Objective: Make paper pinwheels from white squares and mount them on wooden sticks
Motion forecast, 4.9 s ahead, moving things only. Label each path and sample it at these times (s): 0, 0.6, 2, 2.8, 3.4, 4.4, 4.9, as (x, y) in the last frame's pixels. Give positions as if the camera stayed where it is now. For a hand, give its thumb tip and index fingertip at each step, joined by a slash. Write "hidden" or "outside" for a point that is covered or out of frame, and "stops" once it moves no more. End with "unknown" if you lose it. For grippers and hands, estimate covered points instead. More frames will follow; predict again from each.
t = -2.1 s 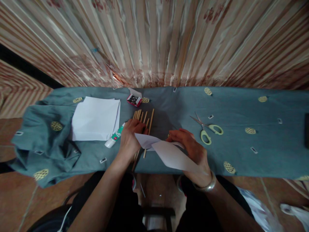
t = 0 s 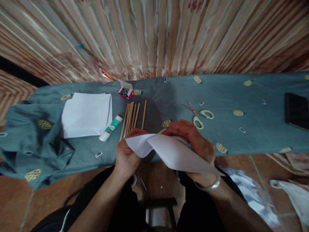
white paper pinwheel: (165, 148) (167, 147) (159, 144) (158, 136) (158, 138) (164, 133) (164, 132)
wooden stick: (158, 134) (161, 133) hidden hidden hidden hidden (149, 157)
left hand: (154, 140)/(150, 144) (155, 141)/(151, 143) (153, 144)/(152, 147) (154, 142)/(154, 139) (154, 146)/(153, 141) (152, 154)/(153, 161) (155, 152)/(152, 161)
right hand: (168, 146)/(170, 125) (169, 145)/(171, 124) (164, 143)/(165, 130) (160, 138)/(162, 126) (160, 140)/(163, 128) (169, 136)/(170, 125) (166, 135)/(168, 121)

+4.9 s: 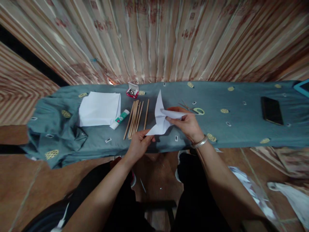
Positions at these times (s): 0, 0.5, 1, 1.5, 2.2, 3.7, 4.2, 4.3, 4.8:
white paper pinwheel: (163, 118) (162, 113) (154, 101) (146, 92) (150, 89) (165, 91) stops
wooden stick: (151, 138) (149, 137) (146, 135) (146, 126) (149, 125) (159, 126) (160, 127) stops
left hand: (156, 134)/(153, 142) (156, 131)/(154, 139) (153, 121)/(152, 128) (151, 114)/(151, 113) (153, 114)/(153, 113) (164, 124)/(160, 120) stops
right hand: (165, 119)/(166, 111) (168, 114)/(170, 107) (170, 111)/(171, 110) (146, 134)/(148, 139) (148, 134)/(149, 138) (169, 111)/(170, 108) (176, 108)/(178, 106) stops

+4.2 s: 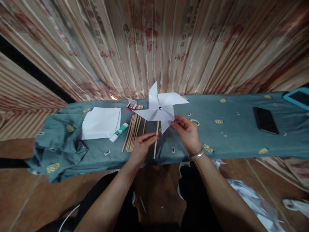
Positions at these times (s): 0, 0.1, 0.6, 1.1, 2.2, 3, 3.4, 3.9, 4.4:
right hand: (170, 122)/(172, 119) (170, 122)/(173, 119) (170, 124)/(171, 120) (164, 130)/(166, 125) (180, 120)/(181, 116) (172, 127)/(174, 122) (168, 130)/(169, 125) (159, 137)/(159, 134) (186, 119)/(188, 117)

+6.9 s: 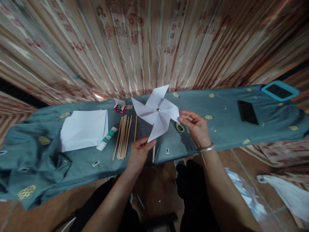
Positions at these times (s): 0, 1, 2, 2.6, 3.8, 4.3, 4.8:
white paper pinwheel: (158, 111) (152, 109) (149, 109) (153, 111) (153, 112) (148, 110) (146, 109)
wooden stick: (154, 145) (153, 140) (152, 143) (153, 145) (152, 145) (150, 141) (149, 140)
left hand: (157, 141)/(156, 138) (155, 140)/(152, 135) (155, 141)/(153, 135) (156, 143)/(155, 138) (155, 144)/(154, 140) (153, 142)/(151, 137) (152, 141)/(150, 136)
right hand: (178, 119)/(181, 113) (170, 126)/(171, 121) (157, 135)/(158, 131) (179, 117)/(181, 113) (176, 119)/(179, 115) (167, 126)/(170, 121) (155, 136)/(157, 131)

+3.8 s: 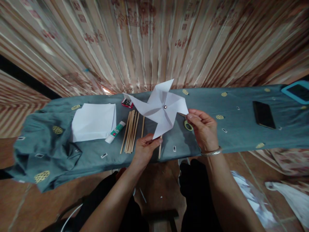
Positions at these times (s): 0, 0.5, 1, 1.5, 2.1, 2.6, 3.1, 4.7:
white paper pinwheel: (163, 108) (158, 105) (157, 104) (159, 105) (163, 107) (161, 106) (149, 100) (221, 95)
wooden stick: (160, 141) (158, 137) (156, 136) (158, 136) (161, 138) (160, 139) (157, 134) (226, 113)
left hand: (164, 140)/(162, 136) (162, 138)/(159, 133) (161, 137)/(158, 132) (161, 137)/(159, 133) (164, 139)/(161, 135) (165, 139)/(162, 132) (158, 133)/(155, 127) (166, 140)/(164, 132)
right hand: (187, 115)/(190, 112) (177, 123)/(180, 118) (165, 132)/(166, 127) (175, 124)/(174, 124) (177, 124)/(179, 119) (165, 133)/(166, 131) (155, 144)/(156, 146) (225, 119)/(228, 122)

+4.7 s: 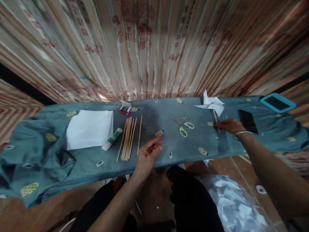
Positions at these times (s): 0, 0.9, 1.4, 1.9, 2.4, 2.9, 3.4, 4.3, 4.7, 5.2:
white paper square: (90, 129) (90, 129) (90, 129) (90, 129) (90, 131) (90, 132) (88, 132) (141, 112) (163, 127) (167, 134)
left hand: (163, 146)/(161, 139) (169, 150)/(166, 142) (168, 152)/(169, 145) (188, 190)/(194, 186) (189, 190)/(192, 190) (187, 189)/(191, 188) (187, 190)/(190, 190) (173, 166)/(177, 163) (162, 157)/(165, 152) (152, 152)/(149, 139)
right hand: (215, 125)/(219, 129) (221, 124)/(225, 126) (201, 126)/(201, 126) (129, 130)/(129, 129) (106, 142)/(104, 131) (107, 143)/(104, 133) (104, 137)/(107, 138) (159, 117)/(162, 116) (171, 141)/(167, 138) (169, 150)/(165, 149)

